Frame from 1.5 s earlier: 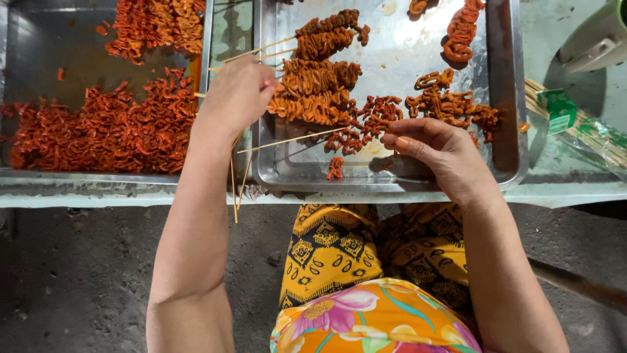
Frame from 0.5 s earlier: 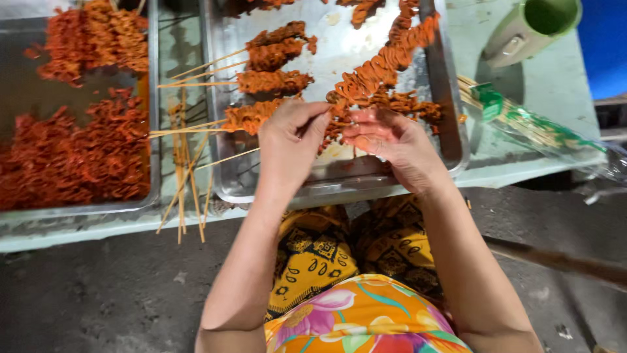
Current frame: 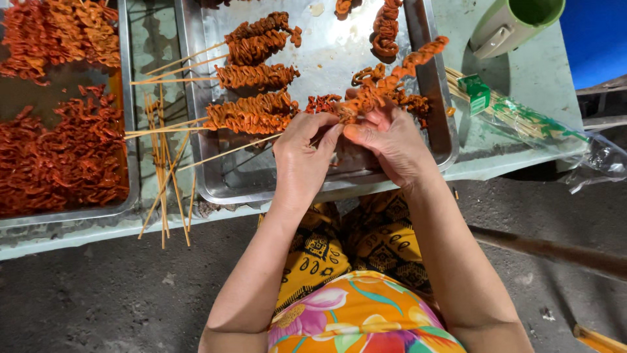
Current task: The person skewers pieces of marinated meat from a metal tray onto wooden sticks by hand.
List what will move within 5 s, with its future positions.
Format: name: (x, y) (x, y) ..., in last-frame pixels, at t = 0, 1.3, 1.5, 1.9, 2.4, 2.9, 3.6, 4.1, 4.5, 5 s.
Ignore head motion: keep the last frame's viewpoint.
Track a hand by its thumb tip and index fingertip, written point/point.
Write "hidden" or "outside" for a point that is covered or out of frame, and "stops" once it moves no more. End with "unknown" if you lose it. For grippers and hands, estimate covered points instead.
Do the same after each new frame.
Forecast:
wooden skewer of marinated meat: (388, 84) (389, 94) (389, 95) (389, 98) (385, 98) (388, 106) (385, 105) (385, 107) (383, 109) (375, 92)
left hand: (338, 126)/(333, 118) (335, 133)/(335, 121) (337, 134)/(337, 122) (337, 135)/(336, 125) (336, 135)/(333, 125) (337, 139)/(336, 129) (333, 138)/(335, 125) (334, 136)/(333, 126) (336, 137)/(333, 128) (329, 131)/(326, 123)
right hand: (351, 130)/(355, 92) (398, 93)/(397, 86) (387, 99)/(395, 92) (380, 101)/(391, 95) (405, 93)/(402, 93) (439, 86)/(427, 77) (429, 84)/(415, 84) (437, 76)/(423, 66) (425, 80)/(412, 75) (431, 86)/(406, 82)

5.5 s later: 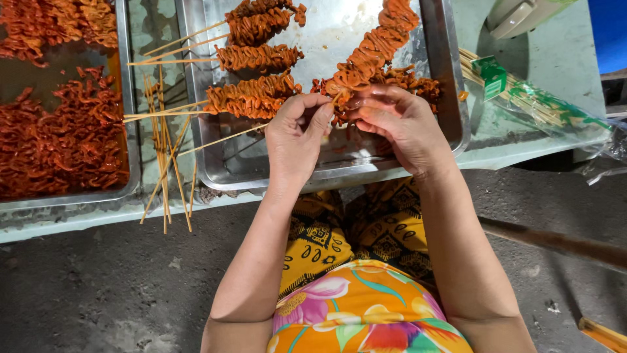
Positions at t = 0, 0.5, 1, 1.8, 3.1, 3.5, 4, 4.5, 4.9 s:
wooden skewer of marinated meat: (374, 51) (387, 59) (392, 65) (320, 49) (334, 51) (335, 53) (363, 64) (379, 90) (378, 91)
strip of marinated meat: hidden hidden hidden hidden (395, 102) (389, 103) (405, 82) (431, 72) (431, 73)
left hand: (331, 109)/(329, 102) (339, 114)/(336, 106) (342, 118)/(340, 109) (292, 108)/(286, 98) (299, 113)/(296, 103) (299, 112)/(295, 103) (310, 122)/(305, 112) (322, 126)/(317, 120) (322, 128)/(317, 120)
right hand: (367, 111)/(364, 93) (353, 115)/(351, 105) (366, 112)/(355, 117) (440, 116)/(439, 104) (413, 90)/(403, 85) (398, 105)/(395, 88) (428, 76)/(437, 67) (449, 62)/(445, 58) (447, 60)/(442, 57)

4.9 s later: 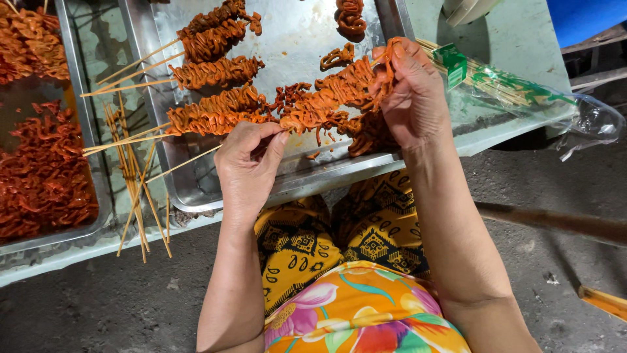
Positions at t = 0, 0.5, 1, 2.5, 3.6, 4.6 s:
strip of marinated meat: (388, 65) (385, 67) (385, 62) (397, 43) stops
right hand: (400, 51)/(396, 47) (391, 56)/(387, 44) (394, 52)/(394, 43) (401, 54)/(395, 42) (394, 59)/(395, 48) (390, 59)/(394, 50)

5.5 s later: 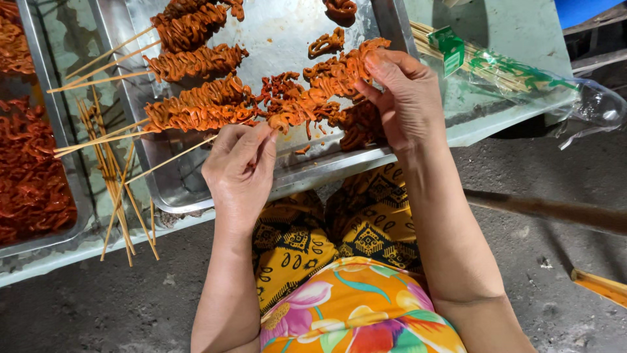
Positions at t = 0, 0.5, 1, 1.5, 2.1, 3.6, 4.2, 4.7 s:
left hand: (272, 134)/(267, 125) (271, 135)/(269, 128) (273, 135)/(270, 128) (272, 131)/(266, 124) (275, 136)/(271, 128) (286, 133)/(280, 126) (287, 135)/(282, 127) (278, 137)/(273, 130)
right hand: (378, 62)/(379, 57) (401, 49)/(383, 40) (393, 55)/(388, 48) (393, 59)/(393, 46) (395, 51)/(391, 42) (385, 58)/(384, 45) (380, 60)/(384, 35) (368, 74)/(371, 60)

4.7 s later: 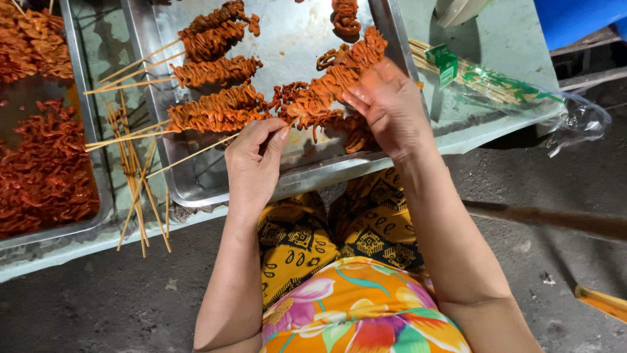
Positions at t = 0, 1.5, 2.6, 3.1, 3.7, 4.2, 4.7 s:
wooden skewer of marinated meat: (335, 81) (315, 57) hidden hidden hidden hidden hidden
wooden skewer of marinated meat: (215, 106) (215, 106) (215, 106) (215, 106) (207, 74) (316, 51) (328, 71)
left hand: (285, 131)/(282, 125) (255, 112)/(254, 102) (110, 6)/outside (156, 118)/(153, 115) (156, 111)/(155, 108) (260, 110)/(258, 99) (276, 115)/(275, 105)
right hand: (368, 75)/(371, 63) (320, 118)/(319, 91) (312, 117)/(307, 103) (312, 121)/(310, 107) (313, 122)/(310, 109) (326, 104)/(322, 84) (393, 46)/(376, 34)

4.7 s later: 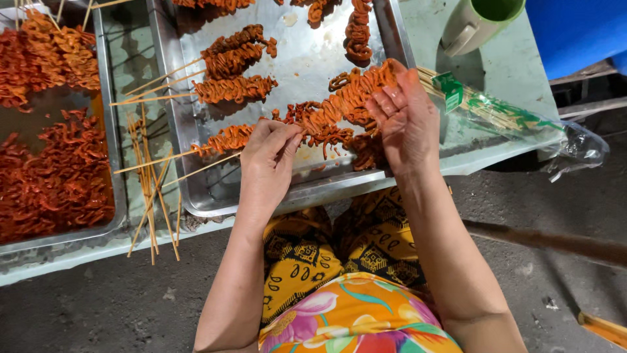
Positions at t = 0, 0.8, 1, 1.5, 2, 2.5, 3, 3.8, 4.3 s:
right hand: (413, 79)/(395, 66) (399, 84)/(402, 72) (403, 79)/(403, 69) (403, 81)/(400, 77) (404, 84)/(400, 81) (399, 85)/(399, 87) (372, 102)/(381, 87) (356, 111)/(362, 100) (337, 122)/(338, 99)

